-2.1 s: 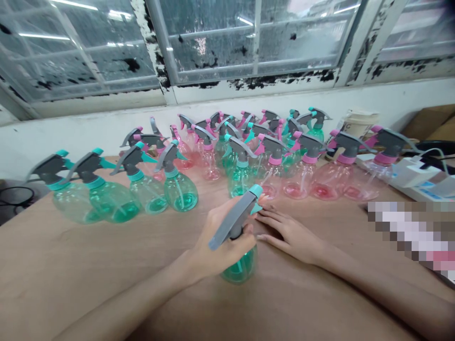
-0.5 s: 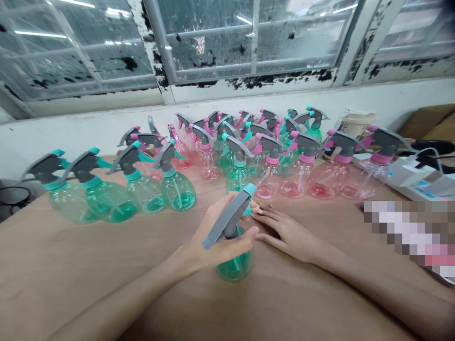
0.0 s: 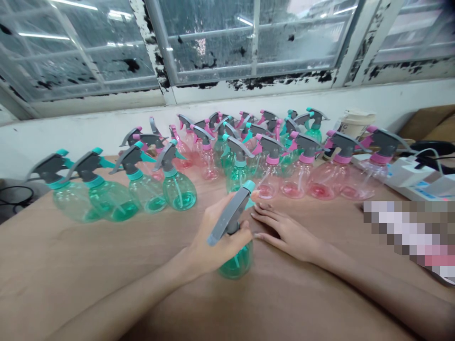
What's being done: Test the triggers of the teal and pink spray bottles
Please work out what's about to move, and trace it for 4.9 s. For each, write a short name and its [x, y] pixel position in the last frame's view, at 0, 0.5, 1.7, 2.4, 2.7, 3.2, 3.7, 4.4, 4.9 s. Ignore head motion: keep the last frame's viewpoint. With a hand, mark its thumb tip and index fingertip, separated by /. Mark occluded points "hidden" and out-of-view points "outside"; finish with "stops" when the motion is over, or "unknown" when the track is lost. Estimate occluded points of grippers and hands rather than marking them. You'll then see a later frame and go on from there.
teal spray bottle with grey head: [235, 241] [234, 240] [235, 240] [234, 240] [234, 239] [237, 243] [231, 238] [212, 187] [210, 181]
left hand: [245, 224]/[252, 215] [244, 225]/[248, 217] [243, 223]/[245, 223] [251, 219]/[249, 211] [254, 219]/[253, 203] [248, 218]/[235, 192] [232, 226]/[222, 217] [215, 176]/[207, 167] [212, 173]/[202, 164]
right hand: [258, 238]/[251, 215] [258, 238]/[250, 215] [258, 238]/[252, 215] [258, 238]/[251, 215] [257, 238]/[252, 214] [257, 237]/[251, 214] [258, 238]/[251, 216] [259, 239]/[251, 217] [260, 217]/[255, 208]

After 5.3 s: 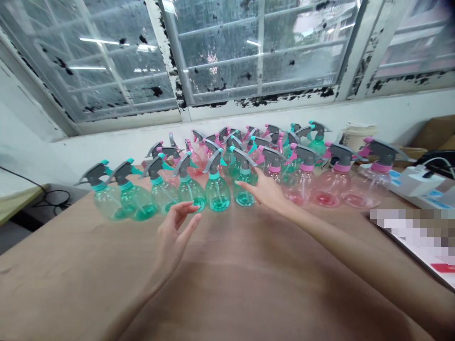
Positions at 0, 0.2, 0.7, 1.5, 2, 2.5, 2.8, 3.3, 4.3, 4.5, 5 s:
teal spray bottle with grey head: [245, 181] [245, 182] [242, 215] [229, 236] [242, 229] stops
left hand: [199, 215]/[192, 206] [194, 223]/[190, 216] [250, 208]/[236, 189] [243, 223]/[240, 193] [249, 218]/[255, 207] [253, 212]/[255, 210] [255, 214]/[260, 201] [256, 217]/[260, 201] [252, 215]/[259, 204] [252, 216]/[258, 203] [253, 217]/[256, 208]
right hand: [238, 182]/[254, 167] [237, 182]/[251, 173] [239, 236]/[256, 213] [276, 242]/[270, 218] [274, 233]/[270, 214] [276, 232]/[271, 215] [277, 233]/[271, 214] [279, 233]/[271, 214] [279, 234]/[271, 217] stops

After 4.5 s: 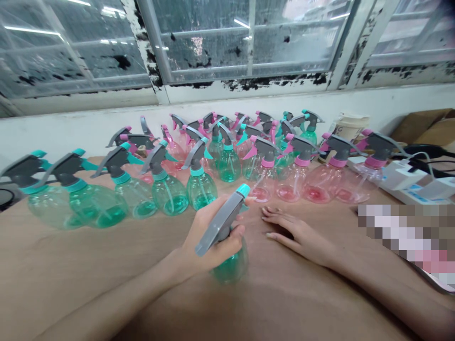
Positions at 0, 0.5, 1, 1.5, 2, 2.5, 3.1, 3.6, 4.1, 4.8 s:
teal spray bottle with grey head: [228, 244] [228, 246] [228, 244] [229, 243] [228, 243] [228, 242] [230, 242] [229, 242] [233, 245] [239, 251]
left hand: [242, 227]/[250, 209] [244, 227]/[247, 216] [245, 223]/[249, 208] [245, 227]/[251, 204] [246, 228]/[249, 210] [248, 224]/[247, 210] [248, 227]/[252, 205] [244, 225]/[246, 218] [253, 228]/[250, 196] [237, 236]/[223, 218]

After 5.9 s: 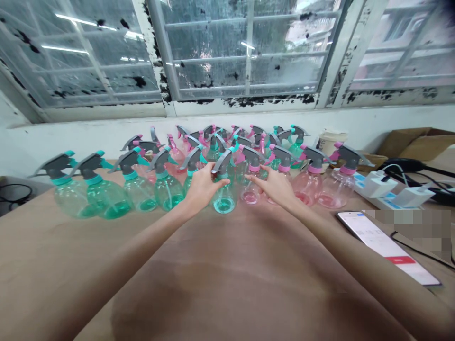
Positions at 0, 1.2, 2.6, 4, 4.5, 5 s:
teal spray bottle with grey head: [224, 187] [223, 177] stops
pink spray bottle with grey head: [252, 180] [236, 257] [209, 231] [214, 225] stops
left hand: [229, 181]/[221, 172] [257, 260]/[245, 233] [214, 217]/[211, 197] [228, 206]/[229, 210] unknown
right hand: [248, 176]/[261, 166] [231, 270]/[251, 247] [193, 274]/[220, 232] unknown

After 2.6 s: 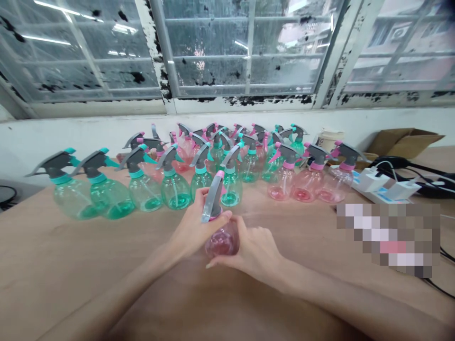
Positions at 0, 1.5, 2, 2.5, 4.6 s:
pink spray bottle with grey head: [221, 225] [239, 201] [236, 201] stops
left hand: [228, 211]/[222, 192] [244, 200]/[244, 204] unknown

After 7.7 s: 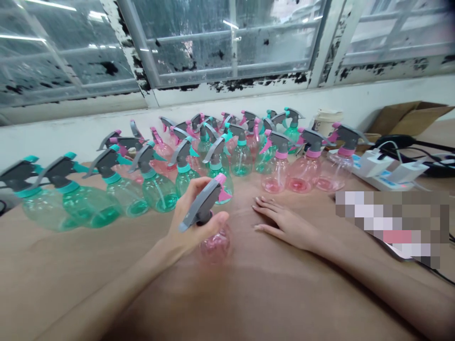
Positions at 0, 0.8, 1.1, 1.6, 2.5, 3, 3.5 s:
pink spray bottle with grey head: [213, 230] [245, 200] [250, 178] [249, 172] [246, 176] stops
pink spray bottle with grey head: [276, 167] [276, 167] [278, 166] [276, 171] [234, 255] [213, 237] [214, 233]
left hand: [224, 210]/[217, 187] [250, 195]/[241, 189] [257, 172]/[250, 169] [255, 168]/[239, 146] [247, 244]/[225, 198] [216, 222]/[223, 206] [223, 212]/[236, 193]
right hand: [257, 230]/[253, 207] [295, 171]/[291, 171] [283, 166]/[286, 156] [270, 169]/[281, 161] [231, 287]/[234, 232] [189, 285]/[209, 224] [267, 220]/[262, 219]

